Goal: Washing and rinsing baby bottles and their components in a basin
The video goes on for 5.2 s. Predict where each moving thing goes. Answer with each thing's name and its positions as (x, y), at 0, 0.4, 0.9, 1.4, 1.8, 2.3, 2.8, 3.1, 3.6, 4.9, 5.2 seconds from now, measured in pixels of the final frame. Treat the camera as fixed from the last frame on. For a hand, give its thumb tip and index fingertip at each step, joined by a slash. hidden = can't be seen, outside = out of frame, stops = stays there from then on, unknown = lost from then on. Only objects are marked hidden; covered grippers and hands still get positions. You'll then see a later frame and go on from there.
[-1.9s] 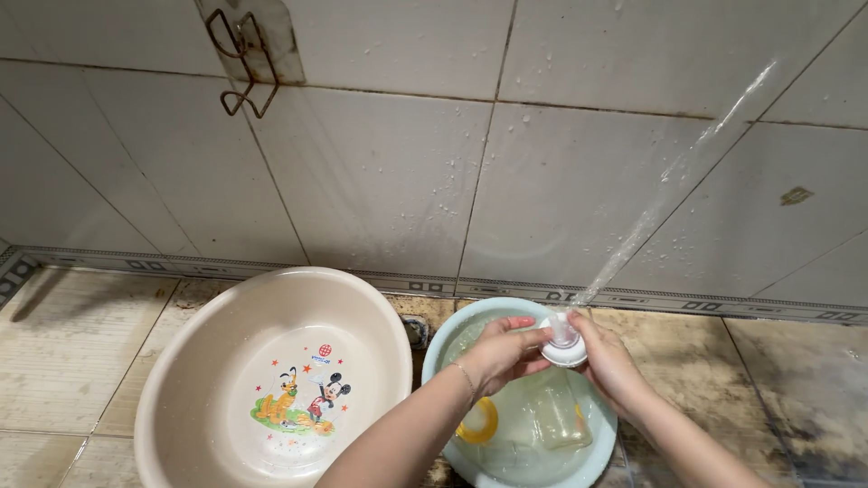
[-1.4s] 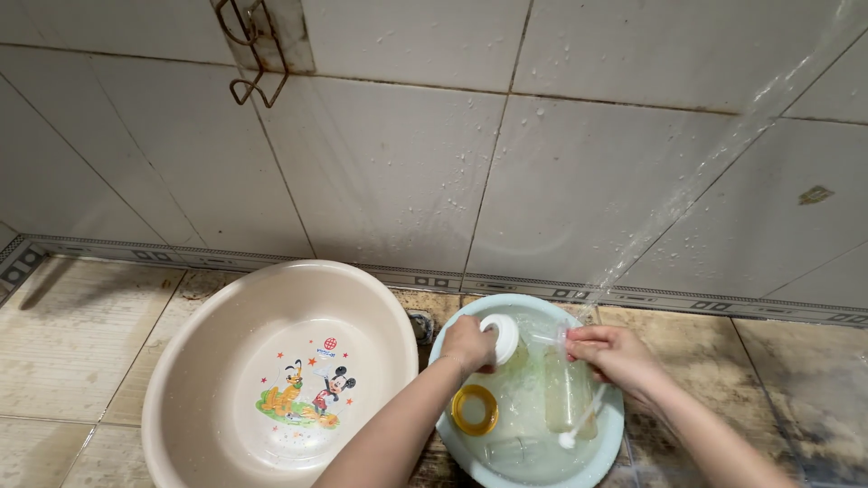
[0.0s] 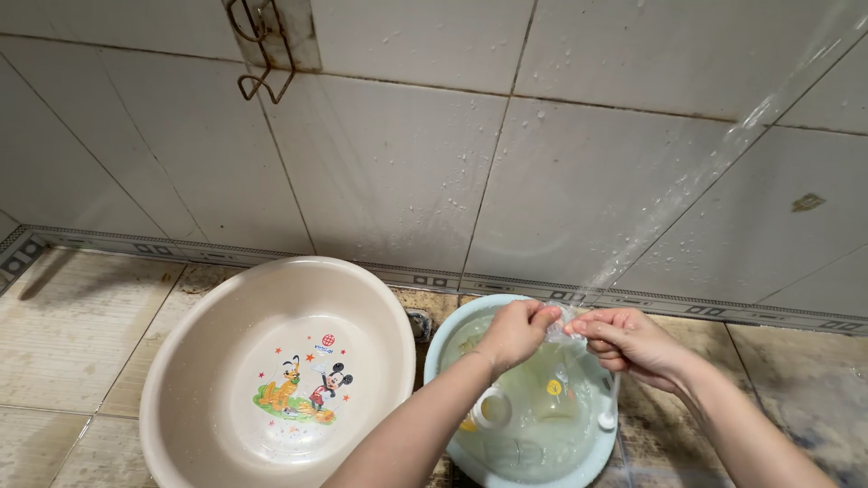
clear silicone nipple: (563, 325) (561, 318) (542, 333) hidden hidden hidden hidden hidden hidden hidden hidden
clear straw with white weight: (613, 390) (582, 364) (577, 353) (574, 355) (570, 348) (583, 319) (571, 327) (575, 313) (582, 328) (597, 328) (602, 327)
left hand: (556, 312)/(547, 326) (555, 300)/(552, 324) (537, 325)/(521, 335) (530, 357)/(521, 340) (532, 348)/(520, 340) (575, 310)/(587, 319) (574, 304)/(581, 310) (580, 307)/(581, 329) (570, 347)/(576, 357) (539, 380)/(543, 387) (538, 387)/(539, 396)
right hand: (580, 324)/(569, 336) (592, 317)/(577, 316) (591, 312)/(573, 304) (587, 308)/(573, 309) (582, 310)/(568, 307) (598, 300)/(588, 293) (594, 298)/(595, 286) (588, 306)/(591, 293) (599, 310)/(605, 298) (653, 286)/(662, 273) (666, 282)/(680, 272)

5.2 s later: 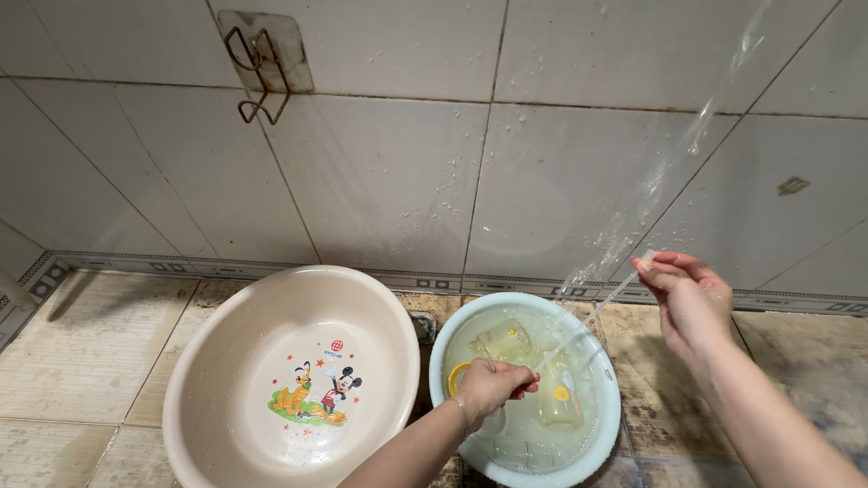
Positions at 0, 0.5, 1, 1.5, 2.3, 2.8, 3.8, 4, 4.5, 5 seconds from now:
clear silicone nipple: hidden hidden hidden hidden hidden hidden (596, 378) (655, 370) (722, 376) (716, 397)
clear straw with white weight: (590, 314) (600, 315) hidden hidden hidden hidden hidden hidden (799, 397) hidden
left hand: (533, 376)/(535, 385) (529, 379)/(530, 386) (526, 355)/(525, 357) (677, 179)/(665, 195) outside (532, 353)/(536, 358) (601, 397)/(582, 365) (672, 384)/(638, 350) (707, 339)/(701, 389) (747, 383)/(704, 380)
right hand: (648, 267)/(661, 257) (675, 262)/(689, 253) (576, 354)/(563, 335) unknown

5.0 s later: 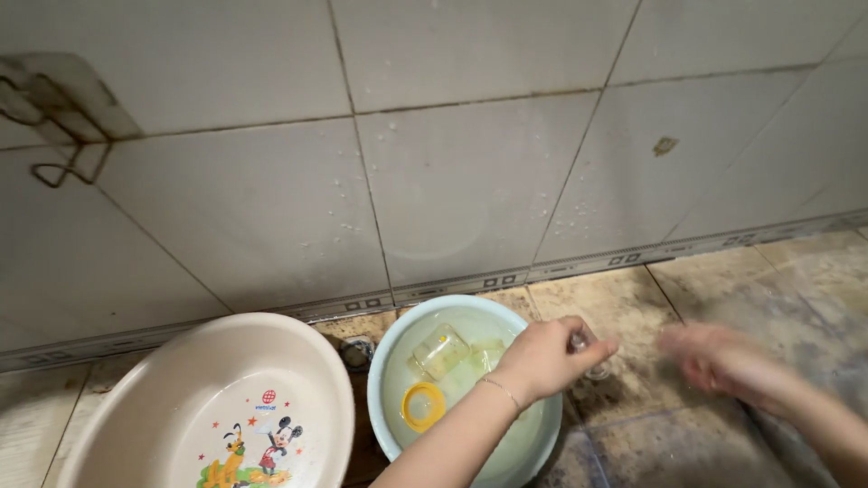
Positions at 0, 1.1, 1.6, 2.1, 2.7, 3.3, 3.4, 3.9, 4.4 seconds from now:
clear silicone nipple: (593, 362) (577, 0) (560, 47) (694, 274) (615, 53) (534, 71) (535, 73) (550, 103) (644, 309)
left hand: (611, 345)/(585, 346) (592, 45)/outside (572, 89)/(570, 47) (684, 250)/(681, 265) outside unknown

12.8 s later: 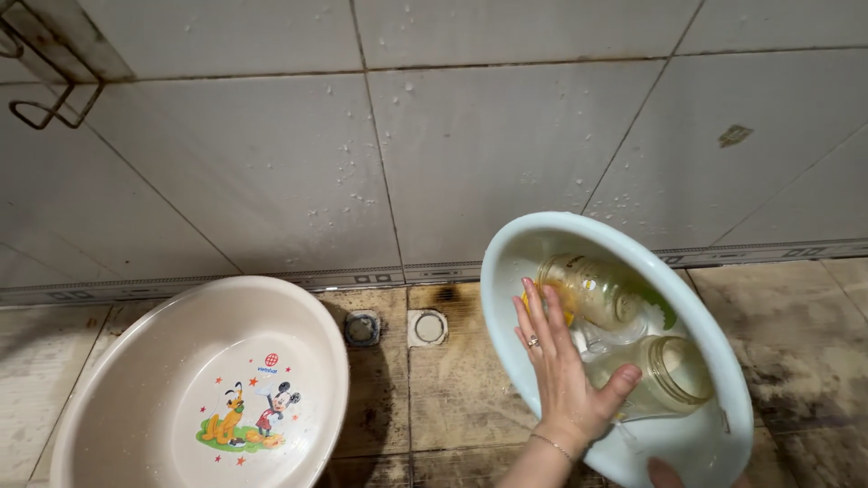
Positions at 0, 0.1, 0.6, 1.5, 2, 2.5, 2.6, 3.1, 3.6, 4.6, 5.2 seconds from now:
light blue basin: (617, 352) (614, 355) (598, 346) (504, 362) stops
left hand: (646, 368)/(545, 287) (644, 369)/(542, 287) (608, 373)/(516, 294) (510, 354)/(488, 347) (406, 307)/(400, 283) unknown
right hand: (827, 436)/(775, 420) (813, 420)/(763, 406) (735, 399)/(697, 387) (616, 378)/(626, 361) (590, 339)/(567, 334) unknown

